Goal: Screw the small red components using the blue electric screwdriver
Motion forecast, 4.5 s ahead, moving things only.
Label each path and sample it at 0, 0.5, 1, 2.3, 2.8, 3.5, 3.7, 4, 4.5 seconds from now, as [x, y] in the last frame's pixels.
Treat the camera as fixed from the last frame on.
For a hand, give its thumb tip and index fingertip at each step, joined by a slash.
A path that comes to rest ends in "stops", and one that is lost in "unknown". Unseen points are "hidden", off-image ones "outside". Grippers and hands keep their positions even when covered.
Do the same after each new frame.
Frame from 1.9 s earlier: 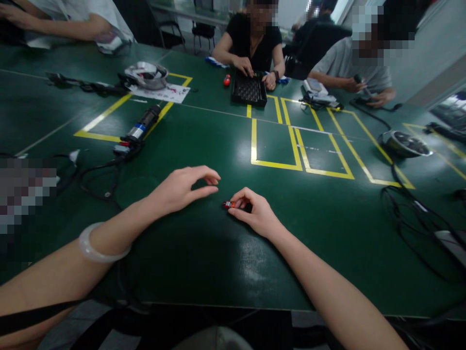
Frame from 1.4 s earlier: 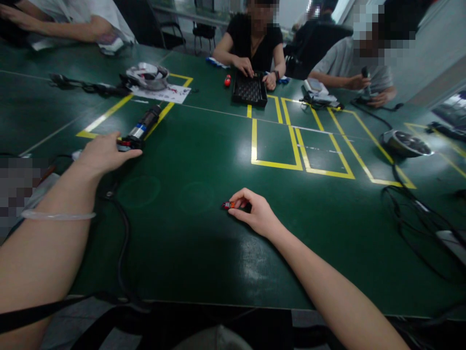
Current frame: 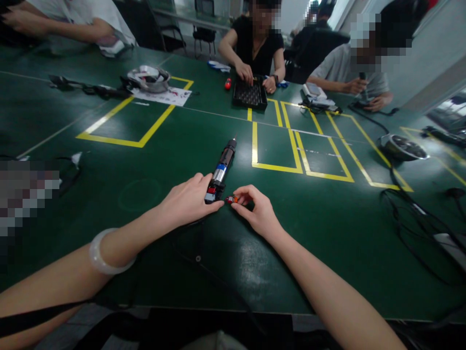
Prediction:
blue and black electric screwdriver: [221, 171] [230, 178] [230, 178] [192, 151] [137, 130] stops
small red component: [233, 200] [228, 201] [228, 202] [186, 172] [130, 153] [121, 146] [119, 143] [115, 140] [122, 143]
left hand: [221, 201]/[212, 184] [228, 210]/[221, 191] [230, 208]/[221, 180] [195, 174]/[178, 155] [143, 153]/[119, 140] [132, 149]/[117, 147] [129, 147]/[114, 146] [124, 142]/[111, 142] [132, 148]/[119, 145]
right hand: [234, 204]/[234, 199] [231, 208]/[229, 208] [233, 204]/[228, 208] [243, 206]/[236, 201] [242, 206]/[236, 203] stops

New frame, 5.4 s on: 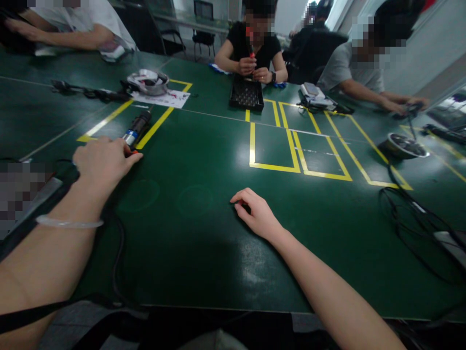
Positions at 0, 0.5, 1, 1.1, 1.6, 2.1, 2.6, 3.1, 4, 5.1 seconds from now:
blue and black electric screwdriver: [135, 131] [132, 133] [132, 134] [135, 133] [147, 137] [152, 139] [153, 137] [168, 144] [237, 181] [235, 182]
small red component: [134, 152] [127, 153] [127, 154] [129, 155] [143, 158] [148, 159] [148, 158] [166, 165] [229, 206] [230, 209]
left hand: [145, 153]/[128, 154] [139, 154]/[111, 140] [139, 157]/[121, 154] [138, 157]/[119, 149] [152, 161]/[133, 152] [156, 161]/[141, 157] [158, 161]/[143, 158] [174, 168]/[160, 162] [228, 214]/[228, 202] [225, 215]/[224, 201]

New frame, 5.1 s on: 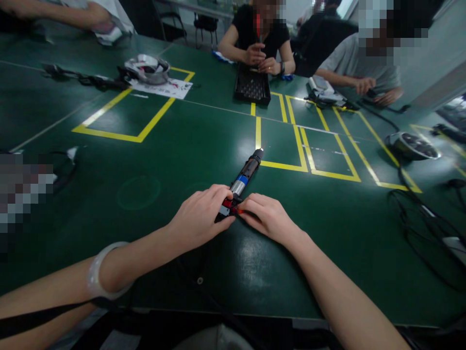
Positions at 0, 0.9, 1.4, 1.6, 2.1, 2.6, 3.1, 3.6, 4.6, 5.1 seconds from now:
blue and black electric screwdriver: [242, 182] [242, 182] [242, 182] [242, 182] [195, 149] [143, 126] [139, 123] stops
small red component: [237, 210] [236, 209] [235, 210] [235, 209] [188, 170] [134, 146] [132, 143] [142, 132] [235, 208] [237, 208]
left hand: [231, 216]/[230, 201] [231, 216]/[229, 201] [236, 214]/[238, 187] [235, 211]/[240, 187] [195, 173]/[192, 151] [144, 147]/[130, 130] [144, 146]/[131, 144] [151, 138]/[145, 132] [189, 165]/[187, 154] [142, 153]/[122, 141]
right hand: [241, 215]/[239, 216] [241, 214]/[237, 215] [243, 215]/[238, 212] [246, 214]/[237, 210] [245, 211]/[237, 204] [244, 212]/[236, 207] stops

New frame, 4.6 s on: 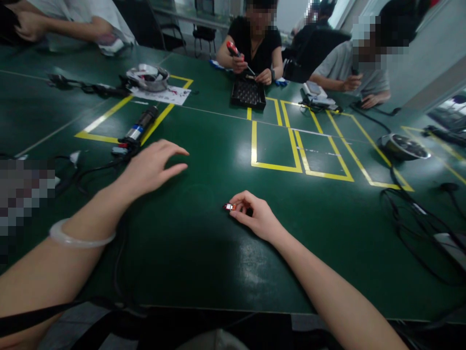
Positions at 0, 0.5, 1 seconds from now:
blue and black electric screwdriver: [138, 130] [138, 130] [183, 149]
small red component: [231, 207] [232, 207] [238, 201]
left hand: [186, 167]/[185, 156] [142, 157]/[123, 146] [185, 176]/[173, 158]
right hand: [230, 214]/[230, 207] [232, 214]/[230, 207] [237, 206]/[237, 200]

